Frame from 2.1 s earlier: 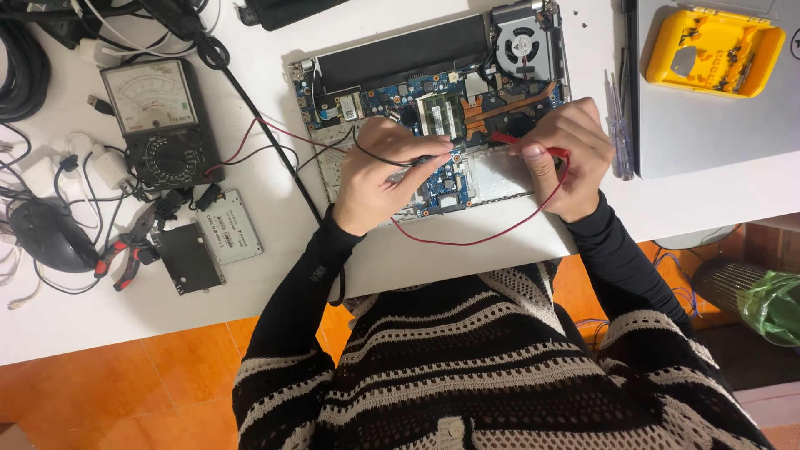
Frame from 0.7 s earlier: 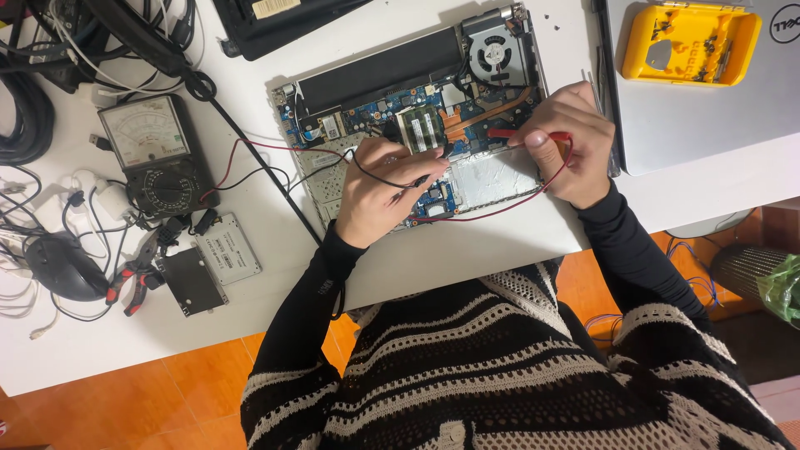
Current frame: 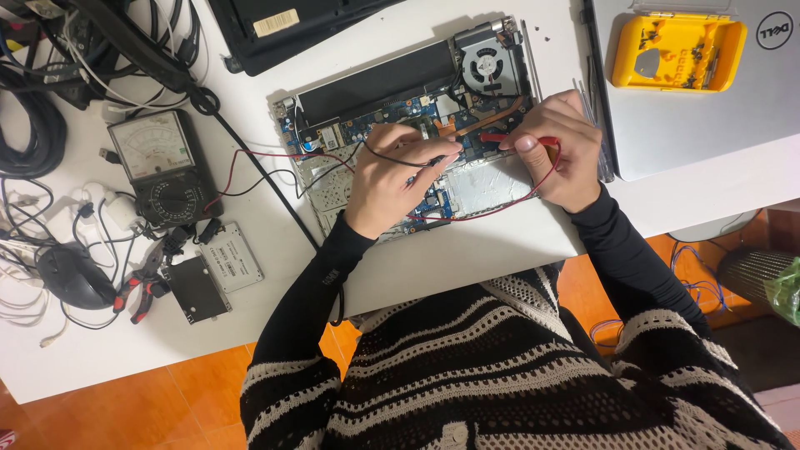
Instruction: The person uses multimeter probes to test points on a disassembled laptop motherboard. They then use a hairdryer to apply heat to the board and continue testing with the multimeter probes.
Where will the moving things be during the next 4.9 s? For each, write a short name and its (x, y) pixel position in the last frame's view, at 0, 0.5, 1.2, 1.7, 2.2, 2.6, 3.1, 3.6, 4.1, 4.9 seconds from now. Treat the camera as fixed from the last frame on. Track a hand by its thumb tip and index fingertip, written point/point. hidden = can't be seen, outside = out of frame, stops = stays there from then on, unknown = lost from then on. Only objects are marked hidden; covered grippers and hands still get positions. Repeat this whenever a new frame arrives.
red multimeter probe: (512, 139) (511, 144) (518, 140) (553, 121) (545, 118) (555, 113) (555, 119) (554, 128) (578, 161) (717, 157)
black multimeter probe: (445, 155) (444, 161) (445, 161) (444, 162) (437, 169) (427, 165) (427, 167) (425, 166) (398, 141) (388, 136)
left hand: (451, 158)/(453, 144) (449, 164)/(453, 148) (452, 166)/(454, 151) (452, 166)/(454, 151) (445, 176)/(445, 164) (433, 173)/(432, 161) (432, 174)/(433, 161) (431, 174)/(431, 160) (405, 145)/(404, 131) (396, 134)/(393, 122)
right hand: (513, 137)/(512, 146) (511, 144)/(509, 153) (522, 136)/(518, 147) (566, 108)/(558, 127) (555, 104)/(548, 124) (569, 96)/(555, 115) (570, 100)/(561, 121) (562, 113)/(555, 127) (580, 162)/(572, 164) (697, 201)/(675, 202)

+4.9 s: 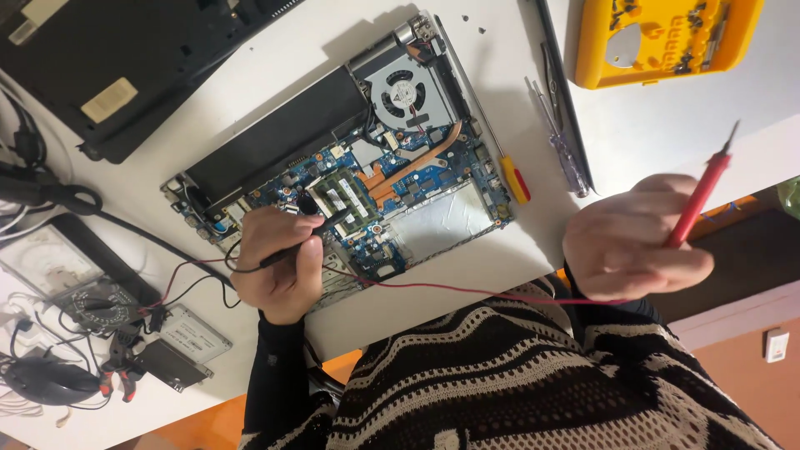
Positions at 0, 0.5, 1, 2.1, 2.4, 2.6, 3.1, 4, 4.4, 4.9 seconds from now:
red multimeter probe: (701, 196) (549, 237) (530, 236) (528, 248) (527, 246) (533, 245) (524, 238) (518, 250) (518, 249) (518, 256)
black multimeter probe: (304, 240) (306, 229) (296, 255) (421, 223) (421, 227) (425, 228) (425, 224) (426, 247) (429, 246) (436, 239)
left hand: (314, 231)/(303, 225) (314, 224)/(303, 219) (309, 251)/(296, 245) (433, 233)/(434, 220) (444, 235)/(442, 227) (440, 234)/(437, 228) (441, 231)/(437, 224) (438, 262)/(440, 245) (444, 263)/(444, 247) (452, 255)/(449, 240)
right hand: (678, 254)/(652, 254) (620, 302)/(535, 247) (570, 274)/(542, 254) (537, 253)/(522, 246) (539, 249)/(528, 239) (540, 246)/(526, 237) (532, 238)/(519, 235) (533, 249)/(516, 244) (536, 248)/(519, 242) (518, 256)/(505, 250)

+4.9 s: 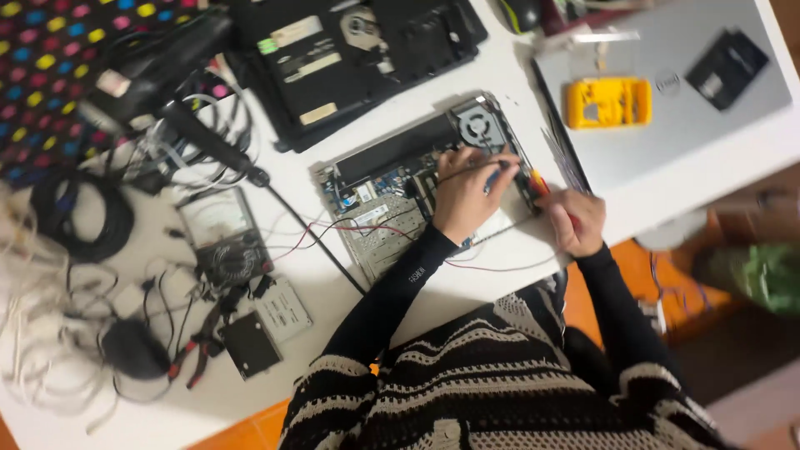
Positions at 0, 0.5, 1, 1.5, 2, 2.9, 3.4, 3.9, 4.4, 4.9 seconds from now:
black multimeter probe: (506, 164) (502, 162) (504, 162) (499, 176) (505, 183) (506, 196) (502, 193) (503, 196) (506, 197) (501, 191)
left hand: (517, 173)/(514, 168) (510, 169)/(507, 167) (511, 169)/(510, 164) (505, 183)/(511, 169) (507, 187)/(516, 171) (509, 199)/(519, 187) stops
right hand: (555, 201)/(543, 204) (545, 217)/(536, 215) (558, 203)/(537, 206) (556, 195)/(532, 208) (549, 201)/(529, 209) (606, 219)/(564, 229) (589, 211)/(550, 232) stops

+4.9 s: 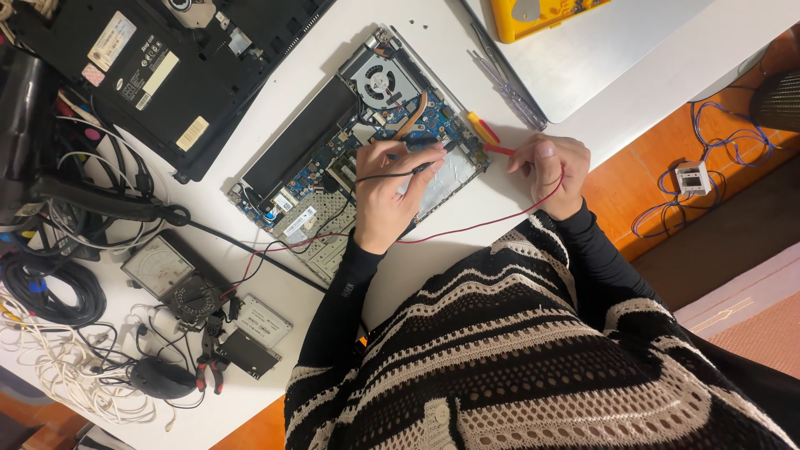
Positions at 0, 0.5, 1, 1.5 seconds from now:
red multimeter probe: (515, 154) (522, 129) (555, 82) (391, 184)
black multimeter probe: (429, 161) (414, 153) (295, 273) (184, 366)
left hand: (439, 164)/(439, 148) (421, 161)/(418, 142) (304, 275)/(283, 267) (185, 367)/(148, 377)
right hand: (548, 137)/(516, 165) (557, 134)/(525, 146) (546, 99)/(541, 90) (402, 207)/(369, 181)

